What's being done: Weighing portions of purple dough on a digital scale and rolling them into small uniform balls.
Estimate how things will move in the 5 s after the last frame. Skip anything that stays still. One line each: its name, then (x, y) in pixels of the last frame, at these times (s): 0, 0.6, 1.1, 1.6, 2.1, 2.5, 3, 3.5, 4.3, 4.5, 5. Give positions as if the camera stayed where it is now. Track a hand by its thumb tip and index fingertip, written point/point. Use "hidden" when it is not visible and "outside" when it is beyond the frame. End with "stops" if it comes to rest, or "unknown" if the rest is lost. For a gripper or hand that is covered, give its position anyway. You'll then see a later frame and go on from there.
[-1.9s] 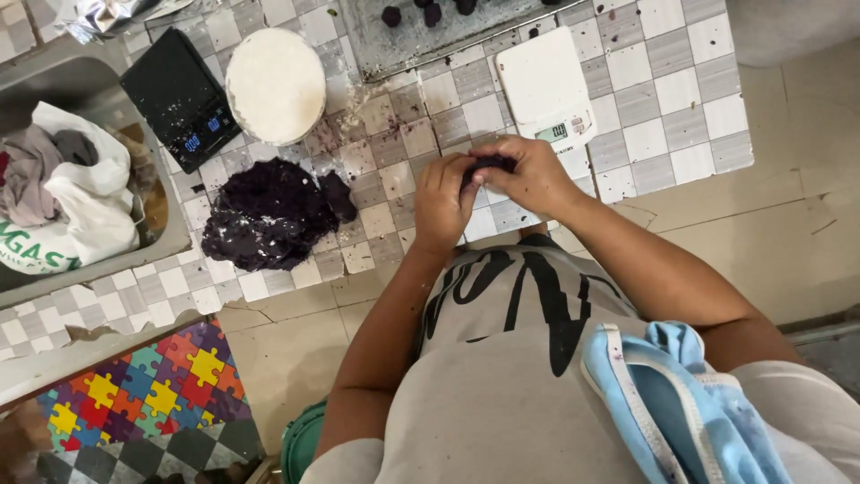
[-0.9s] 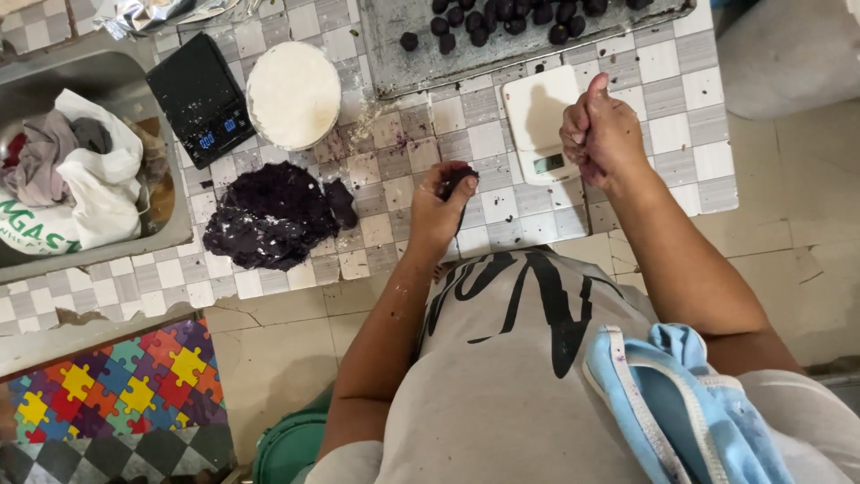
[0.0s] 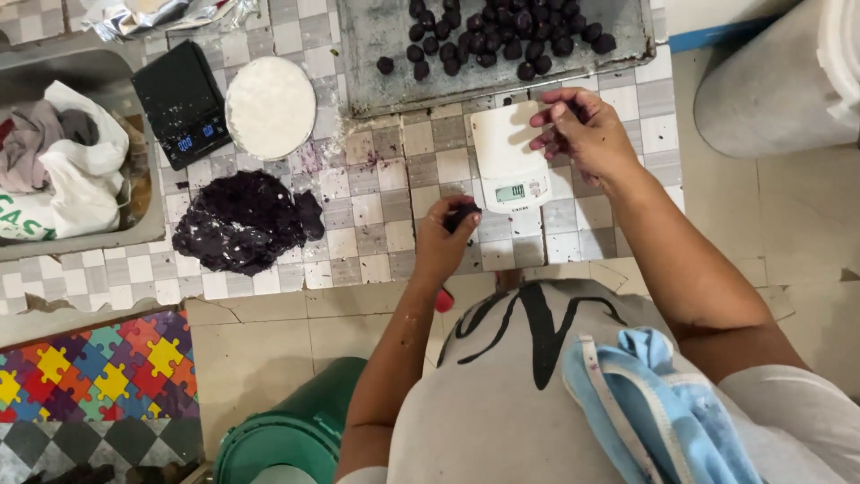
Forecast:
log of purple dough: (460, 216) (476, 223) (451, 167) (439, 155) (468, 172) (444, 189) (414, 210) stops
small purple dough portion: hidden hidden hidden hidden (540, 145) (524, 160) (530, 162) (502, 159) (514, 148) (590, 112) hidden
left hand: (476, 213)/(472, 200) (496, 185)/(498, 191) (481, 175)/(480, 176) (472, 166)/(469, 150) (491, 169)/(486, 148) (457, 190)/(447, 167) (499, 166)/(498, 163) (441, 166)/(441, 161) (486, 148)/(486, 144) (433, 135)/(439, 134) (427, 171)/(428, 165)
right hand: (552, 104)/(544, 101) (486, 189)/(471, 150) (473, 182)/(462, 154) (488, 153)/(483, 119) (499, 152)/(497, 140) (525, 138)/(520, 136) (506, 158)/(501, 147) (495, 174)/(491, 143) (505, 152)/(503, 132) (571, 117)/(564, 97) (493, 151)/(498, 141)

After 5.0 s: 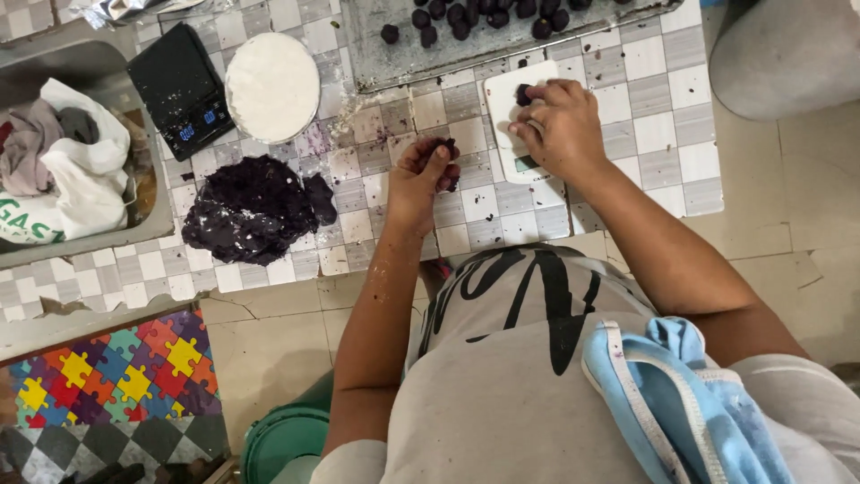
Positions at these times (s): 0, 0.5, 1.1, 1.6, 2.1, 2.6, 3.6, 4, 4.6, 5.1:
log of purple dough: (450, 176) (450, 176) (442, 180) (439, 180) (436, 181) (420, 179) (437, 181) (411, 184) stops
small purple dough portion: (524, 94) (486, 109) (555, 117) (555, 117) (513, 91) (521, 115) (517, 91) (507, 93) (572, 87) (469, 151)
small purple dough portion: hidden hidden (597, 92) (560, 81) hidden hidden hidden (534, 135) stops
left hand: (445, 148)/(446, 141) (473, 105)/(479, 118) (430, 165)/(431, 155) (431, 172)/(430, 171) (429, 177)/(426, 172) (504, 111)/(509, 136) (439, 170)/(439, 169) (442, 151)/(448, 160) (481, 126)/(484, 134) (432, 135)/(443, 89)
right hand: (514, 122)/(518, 111) (488, 116)/(474, 91) (605, 73)/(582, 65) (543, 92)/(543, 69) (504, 114)/(507, 109) (525, 119)/(517, 90) (532, 103)/(535, 115) (507, 99)/(501, 83) (561, 90)/(547, 93) (503, 161)/(506, 128)

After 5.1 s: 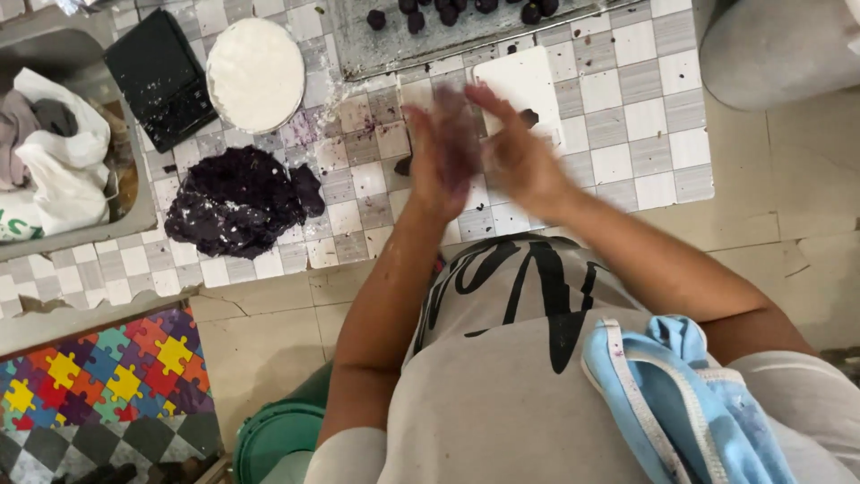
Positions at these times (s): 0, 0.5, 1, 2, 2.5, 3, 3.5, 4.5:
log of purple dough: (403, 167) (403, 167) (403, 167) (403, 167) (434, 156) (440, 158) (449, 163) (442, 164)
small purple dough portion: (528, 118) (521, 131) (515, 140) (466, 143) hidden hidden hidden hidden
left hand: (419, 123)/(431, 77) (411, 125)/(429, 60) (490, 141)/(482, 130) (477, 100)/(451, 35) (442, 167)/(433, 144) (460, 156)/(450, 143) (477, 160)/(449, 143) (455, 166)/(442, 146)
right hand: (491, 148)/(493, 113) (457, 102)/(460, 50) (512, 150)/(510, 132) (472, 179)/(461, 152) (475, 35)/(476, 16) (492, 132)/(486, 120) (490, 127)/(474, 127) (599, 36)/(571, 101)

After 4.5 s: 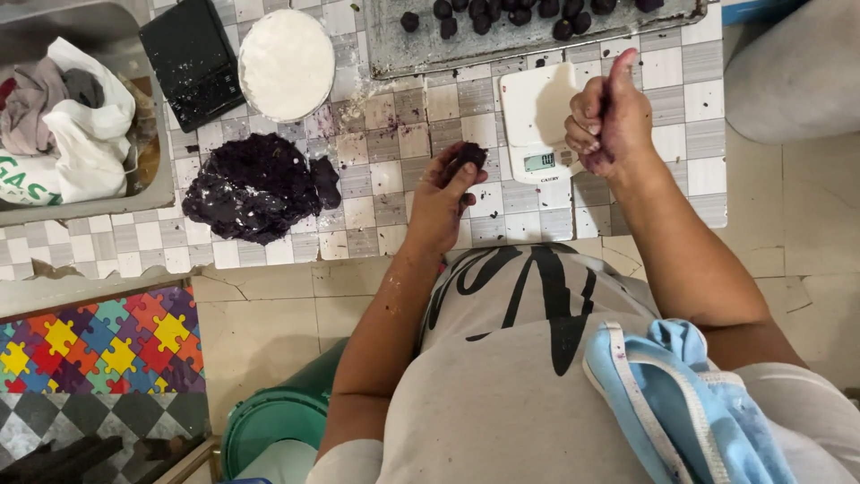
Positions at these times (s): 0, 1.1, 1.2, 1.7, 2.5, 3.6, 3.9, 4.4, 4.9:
log of purple dough: (464, 163) (480, 149) (458, 145) (444, 139) (508, 146) (507, 142) (495, 142) (456, 159) (487, 114)
small purple dough portion: hidden (534, 90) (534, 90) (534, 90) (534, 90) (534, 90) (534, 90) (529, 93) (518, 107)
small purple dough portion: hidden hidden hidden (591, 115) (559, 131) (556, 121) (567, 107) (580, 102) (592, 97)
left hand: (474, 167)/(462, 146) (500, 142)/(492, 131) (478, 140)/(476, 129) (460, 145)/(451, 125) (523, 150)/(504, 127) (535, 147)/(522, 130) (507, 137)/(500, 137) (473, 151)/(460, 151) (522, 110)/(500, 117)
right hand: (631, 52)/(597, 113) (508, 132)/(497, 119) (539, 100)/(534, 93) (614, 58)/(589, 95) (525, 142)/(528, 118) (537, 118)/(534, 107) (538, 113)/(548, 95) (519, 105)/(528, 75) (516, 107)/(506, 92)

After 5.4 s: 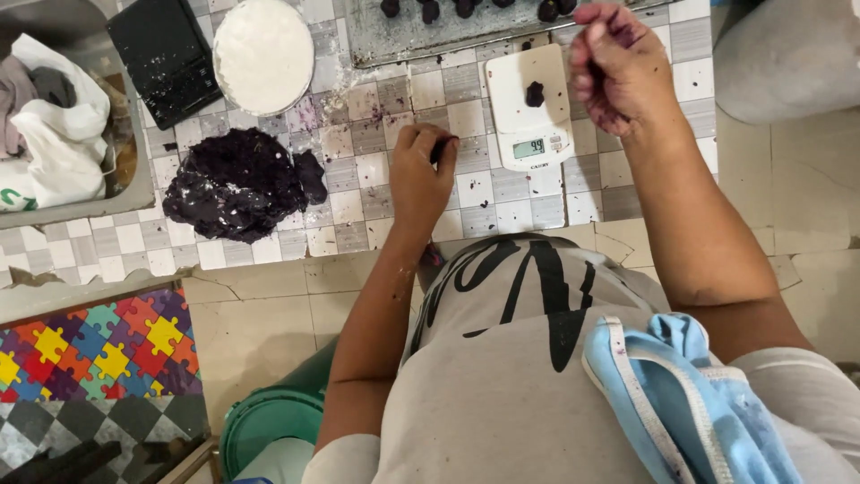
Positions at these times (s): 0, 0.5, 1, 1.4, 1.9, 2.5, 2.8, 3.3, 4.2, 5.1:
log of purple dough: (439, 151) (441, 173) hidden hidden hidden hidden hidden (436, 172) (436, 172) (451, 162)
small purple dough portion: (535, 94) (532, 75) (515, 101) (538, 68) (538, 68) (546, 55) (581, 70) hidden hidden hidden
small purple dough portion: (595, 74) (575, 85) (554, 95) (537, 104) (540, 99) (543, 94) (543, 94) hidden hidden hidden
left hand: (452, 142)/(450, 138) (453, 171)/(445, 169) (505, 109)/(507, 105) (503, 109)/(499, 103) (456, 120)/(461, 119) (449, 144)/(459, 130) (472, 149)/(444, 103) (523, 50)/(587, 51) (457, 73)/(542, 37) (457, 165)/(451, 152)
right hand: (589, 25)/(582, 25) (524, 112)/(511, 100) (519, 92)/(516, 87) (523, 114)/(519, 90) (582, 54)/(572, 89) (552, 43)/(541, 43) (583, 51)/(588, 38) (469, 256)/(450, 176) (488, 139)/(481, 146) (448, 173)/(446, 147)

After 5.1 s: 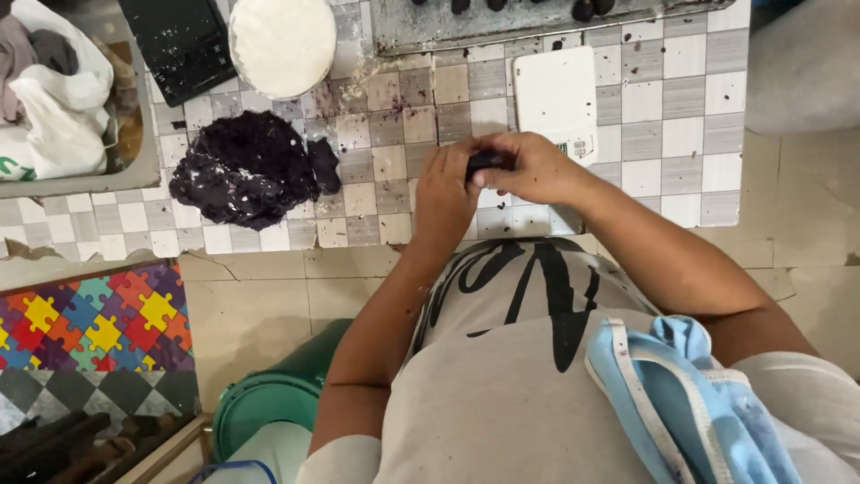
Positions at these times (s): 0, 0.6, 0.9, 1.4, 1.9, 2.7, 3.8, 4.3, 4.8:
log of purple dough: (481, 163) (477, 151) (528, 151) (491, 136) (520, 143) (649, 87) (649, 87) (596, 118) (560, 140)
small purple dough portion: hidden (598, 83) (551, 137) (544, 132) (536, 126) (627, 62) hidden hidden hidden
left hand: (480, 163)/(476, 150) (465, 144)/(461, 131) (520, 152)/(501, 111) (475, 139)/(456, 125) (503, 133)/(490, 115) (474, 162)/(477, 149) (473, 145)/(540, 85) (418, 101)/(494, 60) (530, 127)/(530, 114)
right hand: (473, 172)/(471, 144) (596, 94)/(584, 72) (531, 149)/(521, 132) (544, 101)/(549, 85) (520, 131)/(512, 112) (603, 74)/(603, 34) (506, 120)/(521, 14) (547, 41)/outside (527, 127)/(530, 101)

